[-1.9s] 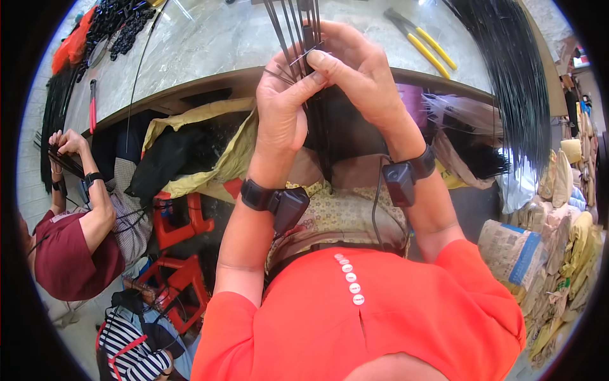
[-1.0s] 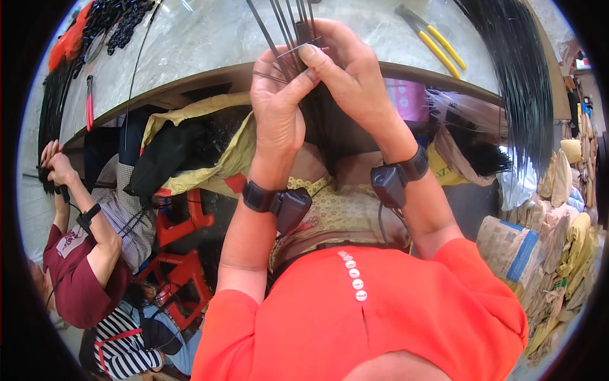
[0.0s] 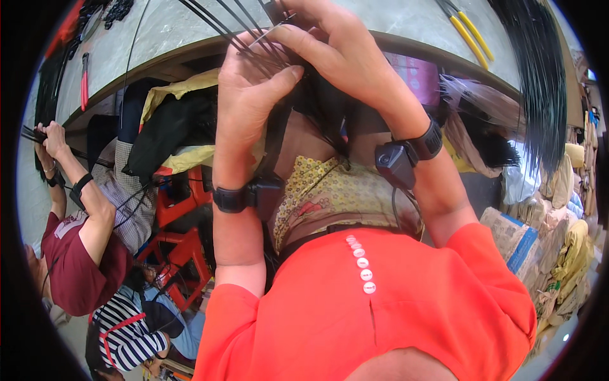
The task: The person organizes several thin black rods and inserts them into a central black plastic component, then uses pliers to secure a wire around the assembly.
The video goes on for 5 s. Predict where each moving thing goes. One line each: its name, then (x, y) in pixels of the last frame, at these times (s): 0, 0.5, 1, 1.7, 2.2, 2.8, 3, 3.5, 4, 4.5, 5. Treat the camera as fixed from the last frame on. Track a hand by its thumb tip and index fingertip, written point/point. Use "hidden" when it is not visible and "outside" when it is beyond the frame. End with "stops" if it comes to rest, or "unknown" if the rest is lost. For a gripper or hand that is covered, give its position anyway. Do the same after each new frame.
black umbrella frame of thin rods and hub: (290, 52) (290, 59) (292, 59) (300, 54) (307, 50) (306, 52) (310, 50) (310, 48) stops
thin silver binding wire: (269, 31) (267, 39) (270, 36) (289, 38) (297, 35) (298, 39) (303, 37) (304, 38) (307, 37) (306, 31) (304, 31)
left hand: (297, 69)/(276, 32) (292, 79)/(277, 35) (292, 79)/(278, 37) (293, 68)/(284, 37) (305, 62)/(294, 35) (298, 63)/(286, 34) (306, 61)/(289, 32) (311, 55)/(288, 33) (310, 51)/(287, 30) (306, 47)/(288, 28) (303, 50)/(281, 30)
right hand: (287, 32)/(287, 10) (278, 41)/(285, 17) (284, 39)/(289, 14) (294, 41)/(294, 15) (317, 41)/(304, 12) (306, 46)/(300, 17) (310, 46)/(306, 14) (316, 42)/(304, 15) (318, 37)/(307, 13) (326, 27)/(323, 7) (338, 17)/(334, 7)

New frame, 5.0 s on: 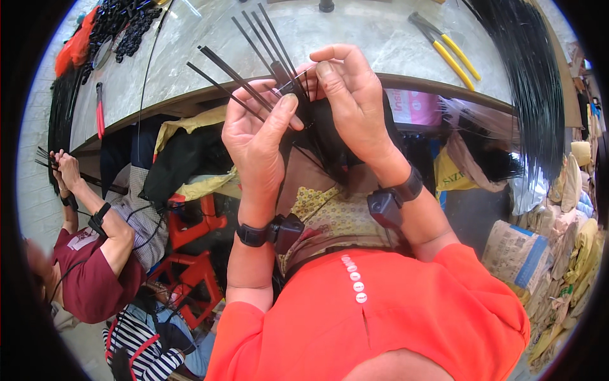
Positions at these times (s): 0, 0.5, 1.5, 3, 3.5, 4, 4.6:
black umbrella frame of thin rods and hub: (295, 95) (293, 97) (295, 98) (295, 101) (288, 107) stops
thin silver binding wire: (290, 82) (288, 85) (287, 85) (289, 88) (291, 91) (297, 89) (301, 87)
left hand: (290, 101)/(271, 82) (291, 99)/(271, 78) (290, 100)/(278, 83) (285, 101)/(281, 90) (277, 110)/(274, 96) (275, 108)/(273, 98) (280, 106)/(275, 92)
right hand: (319, 67)/(315, 56) (296, 85)/(297, 69) (300, 84)/(299, 71) (294, 91)/(298, 78) (286, 97)/(302, 83) (283, 100)/(301, 89) (287, 93)/(305, 85)

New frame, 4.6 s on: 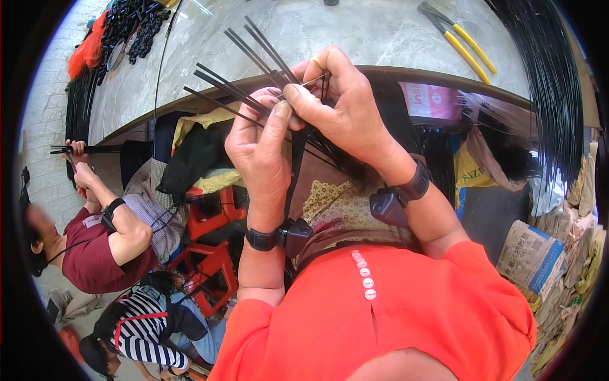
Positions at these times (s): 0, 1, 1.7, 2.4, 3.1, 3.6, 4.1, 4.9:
black umbrella frame of thin rods and hub: (294, 103) (302, 100) (302, 98) (315, 90) (319, 89) (321, 88) (320, 88) (353, 80)
thin silver binding wire: (304, 84) (313, 83) (315, 84) (318, 82) (315, 81) (311, 84) (309, 82) (348, 73)
left hand: (283, 104)/(279, 90) (292, 103)/(291, 89) (293, 103)/(291, 87) (295, 104)/(286, 81) (288, 93)/(287, 84) (286, 97)/(285, 90) (293, 97)/(288, 82) (341, 83)/(330, 62)
right hand: (290, 91)/(308, 82) (300, 91)/(317, 81) (300, 93)/(321, 82) (303, 96)/(322, 63) (309, 90)/(316, 54) (314, 92)/(312, 58) (306, 93)/(315, 60) (357, 72)/(359, 46)

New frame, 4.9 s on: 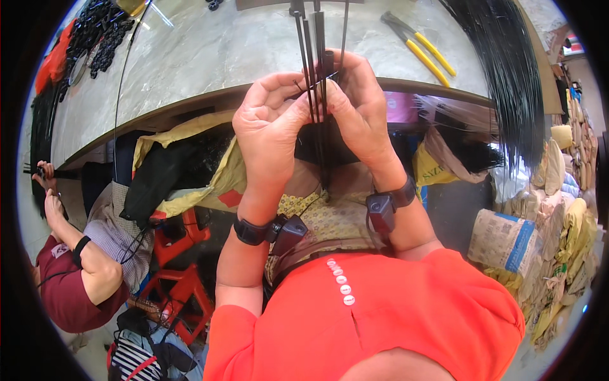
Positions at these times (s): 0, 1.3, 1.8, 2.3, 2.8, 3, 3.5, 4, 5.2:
black umbrella frame of thin rods and hub: (321, 90) (341, 95) (303, 112) (262, 120) (261, 122) (266, 120) (264, 119) (257, 126) (254, 135)
thin silver binding wire: (316, 84) (346, 82) (297, 93) (252, 109) (255, 104) (261, 103) (260, 112) (256, 115) (245, 121)
left hand: (309, 94)/(297, 73) (330, 123)/(298, 63) (299, 129)/(243, 87) (269, 139)/(216, 116) (272, 136)/(265, 120) (275, 134)/(270, 120) (273, 134)/(269, 117) (278, 142)/(268, 126) (259, 146)/(253, 129)
right hand: (325, 82)/(327, 56) (350, 82)/(344, 63) (298, 90)/(289, 72) (251, 105)/(242, 90) (252, 103)/(245, 88) (259, 102)/(250, 86) (259, 106)/(248, 92) (257, 111)/(245, 92) (246, 120)/(233, 100)

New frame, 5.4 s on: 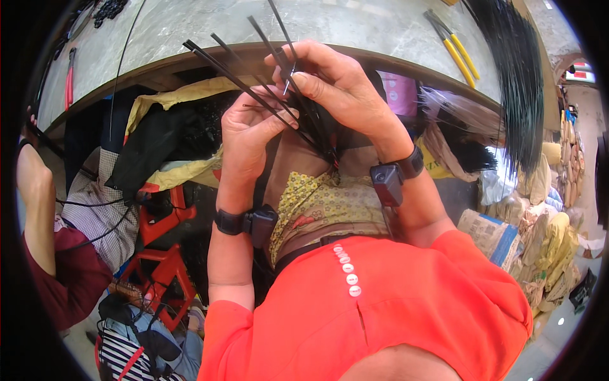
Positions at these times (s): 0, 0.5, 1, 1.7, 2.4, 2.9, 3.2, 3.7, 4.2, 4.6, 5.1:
black umbrella frame of thin rods and hub: (290, 98) (298, 100) (324, 98) (360, 87) (396, 84) (391, 87) (387, 81) (379, 83) (370, 81) (365, 82) (371, 89)
thin silver binding wire: (288, 83) (298, 88) (334, 90) (376, 71) (405, 72) (398, 77) (393, 70) (387, 75) (378, 70) (368, 70) (369, 78)
left hand: (288, 112)/(282, 92) (285, 117)/(284, 106) (302, 115)/(306, 107) (341, 100)/(343, 94) (380, 87)/(381, 84) (375, 89)/(376, 85) (370, 88)/(371, 82) (365, 87)/(361, 89) (358, 87)/(353, 85) (358, 88)/(353, 85) (360, 94)/(357, 88)
right hand: (292, 79)/(277, 58) (301, 89)/(283, 62) (339, 93)/(306, 61) (373, 76)/(366, 62) (417, 86)/(395, 45) (410, 78)/(392, 50) (403, 74)/(391, 58) (396, 76)/(384, 59) (359, 102)/(369, 55) (370, 77)/(362, 58) (384, 72)/(372, 59)

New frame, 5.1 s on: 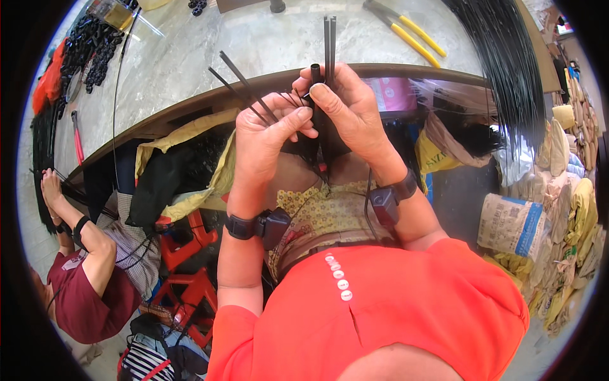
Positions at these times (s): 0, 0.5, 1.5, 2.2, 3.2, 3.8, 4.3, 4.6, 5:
black umbrella frame of thin rods and hub: (314, 105) (316, 107) (313, 107) (320, 109) (327, 107) (324, 110) stops
thin silver binding wire: (305, 96) (303, 99) (301, 100) (314, 102) (322, 96) (313, 101) (310, 101) (307, 103) (312, 102)
left hand: (306, 112)/(304, 107) (303, 112)/(299, 106) (302, 114)/(299, 108) (306, 113)/(307, 101) (319, 104)/(315, 94) (306, 107)/(304, 99) (308, 109)/(300, 100) (306, 107)/(295, 97) (306, 109)/(299, 94)
right hand: (315, 87)/(307, 76) (311, 90)/(314, 81) (299, 100)/(310, 82) (318, 96)/(315, 82) (324, 97)/(320, 78) (318, 99)/(323, 89) (316, 99)/(323, 88) (315, 98)/(324, 87) (318, 103)/(318, 87)

